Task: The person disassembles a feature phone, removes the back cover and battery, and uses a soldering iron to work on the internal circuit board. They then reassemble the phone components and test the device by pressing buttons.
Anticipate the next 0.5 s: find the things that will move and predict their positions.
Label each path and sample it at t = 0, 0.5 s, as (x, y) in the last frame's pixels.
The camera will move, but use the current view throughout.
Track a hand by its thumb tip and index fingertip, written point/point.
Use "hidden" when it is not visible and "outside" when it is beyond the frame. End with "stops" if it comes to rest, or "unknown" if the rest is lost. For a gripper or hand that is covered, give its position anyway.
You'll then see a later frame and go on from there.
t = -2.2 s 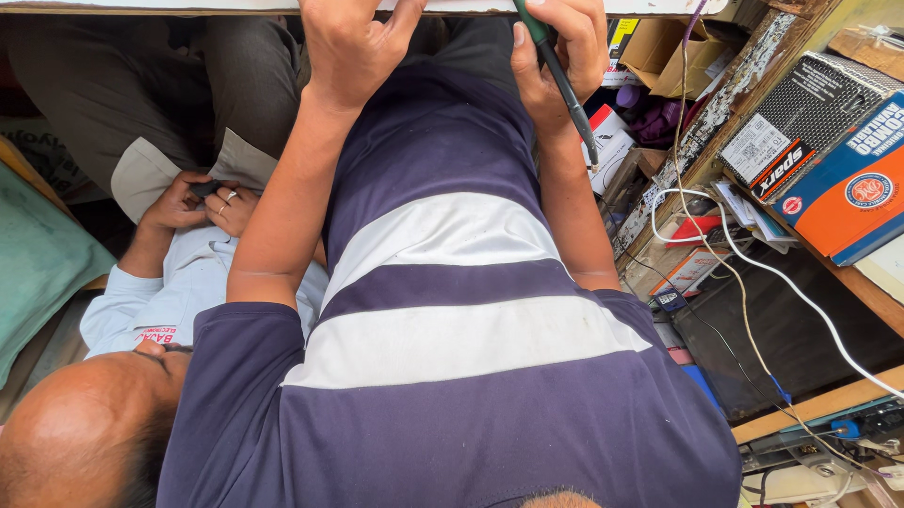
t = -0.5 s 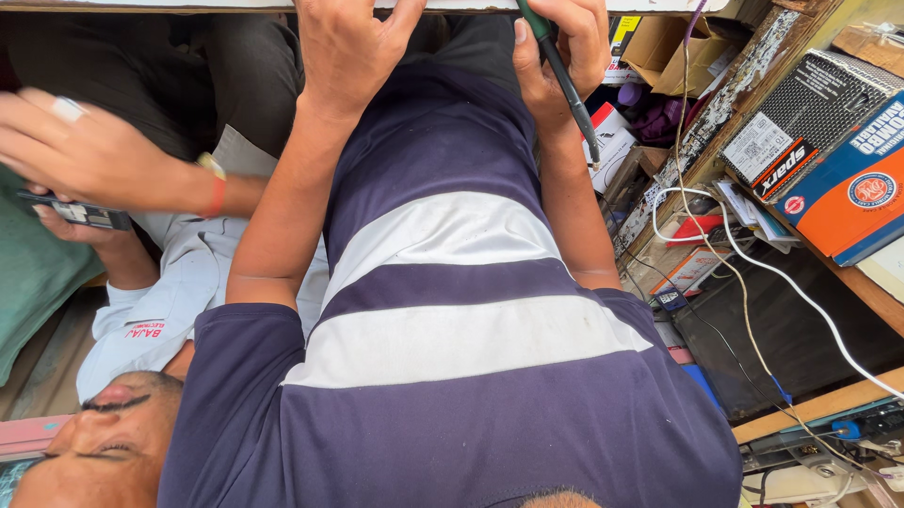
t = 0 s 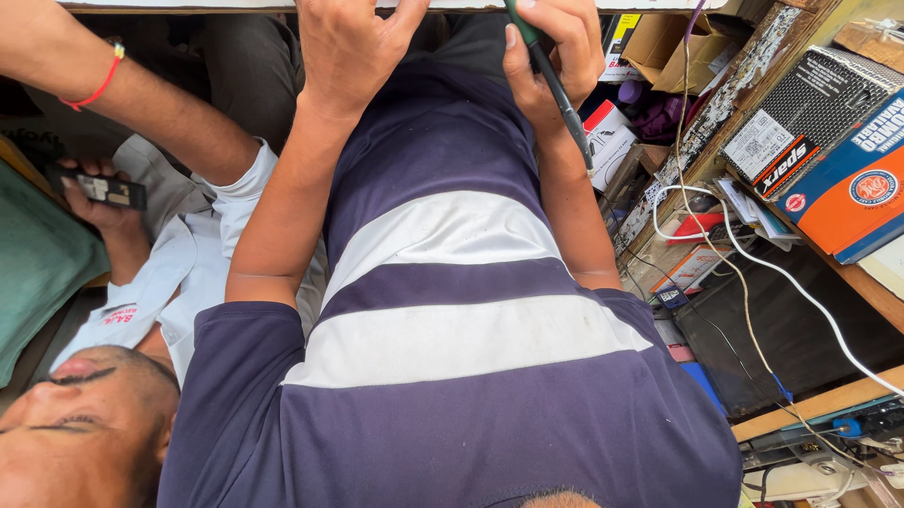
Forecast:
green and black soldering iron: (541, 59) (578, 65)
right hand: (511, 25)/(527, 8) (537, 20)/outside

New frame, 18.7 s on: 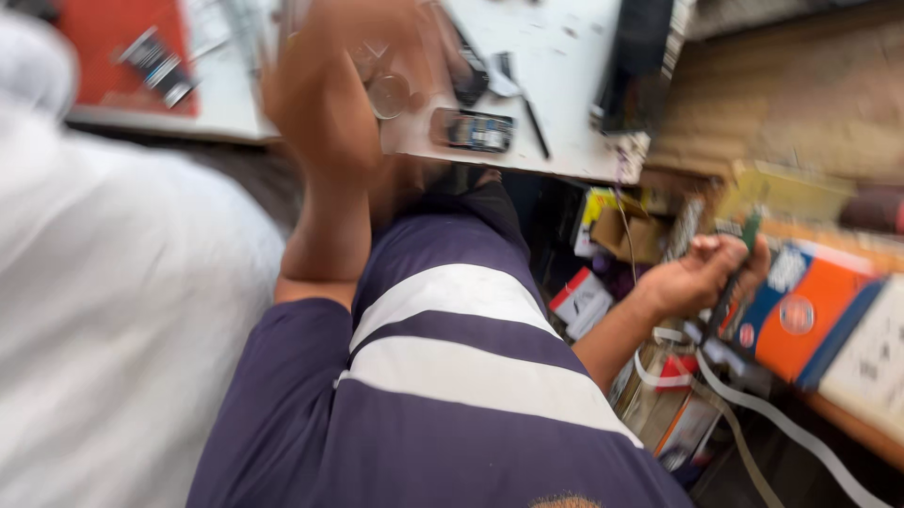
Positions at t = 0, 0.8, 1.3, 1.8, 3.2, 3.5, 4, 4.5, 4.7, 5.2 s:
green and black soldering iron: (740, 257) outside hidden hidden hidden hidden hidden hidden hidden hidden
black feature phone: (473, 131) (473, 131) (473, 131) (473, 131) (540, 109) (518, 124) (523, 108) (542, 83) (546, 85) (551, 86)
black and white phone battery: (501, 75) (501, 75) (501, 75) (501, 75) (501, 75) (501, 75) (578, 8) (556, 73) stops
right hand: (743, 251)/(766, 243) outside unknown

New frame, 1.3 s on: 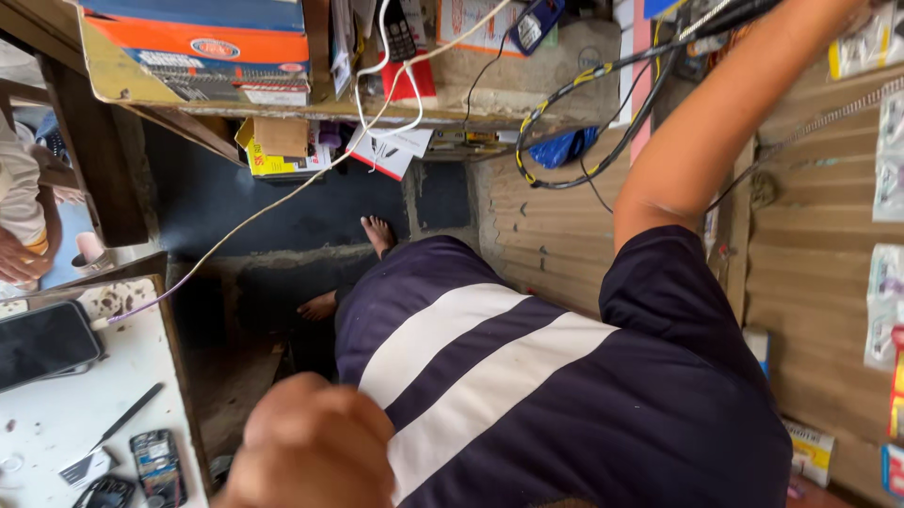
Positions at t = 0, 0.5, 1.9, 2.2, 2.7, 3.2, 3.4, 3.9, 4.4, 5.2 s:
black feature phone: (158, 467) (158, 467) (76, 343) (95, 385) (51, 418) outside outside outside (9, 394) (0, 444)
black and white phone battery: (85, 468) (85, 468) (85, 468) (85, 468) outside outside outside outside outside outside
left hand: outside/(313, 486) (131, 369)/(160, 355) (121, 351)/(112, 350) (83, 397)/(62, 389) (59, 401)/outside outside (13, 390)/outside (29, 376)/outside (40, 359)/outside (26, 401)/outside

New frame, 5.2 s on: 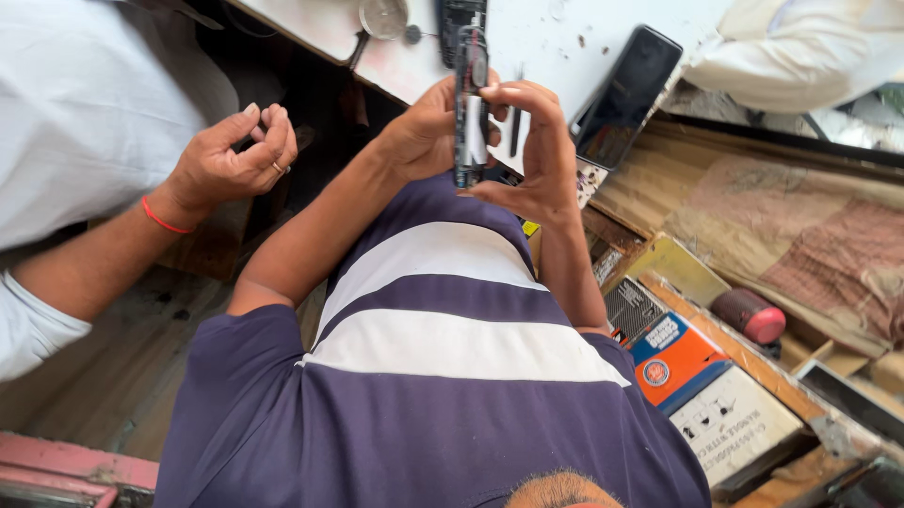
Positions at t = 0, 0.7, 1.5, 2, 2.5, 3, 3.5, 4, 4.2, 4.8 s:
black feature phone: (469, 106) outside (441, 26) (452, 43) (455, 58) (467, 62) (472, 69) (471, 76) stops
left hand: (468, 104)/(495, 85) outside (441, 35)/outside (455, 56)/outside (456, 69)/outside (469, 75)/(454, 0) (474, 81)/(460, 11) stops
right hand: (459, 201)/(507, 91) (468, 82)/(478, 4) (463, 58)/(459, 36) (472, 76)/(469, 57) (474, 89)/(470, 70) (484, 97)/(480, 79) (487, 103)/(485, 86) (485, 108)/(485, 89) (486, 109)/(484, 92) (487, 115)/(483, 89)

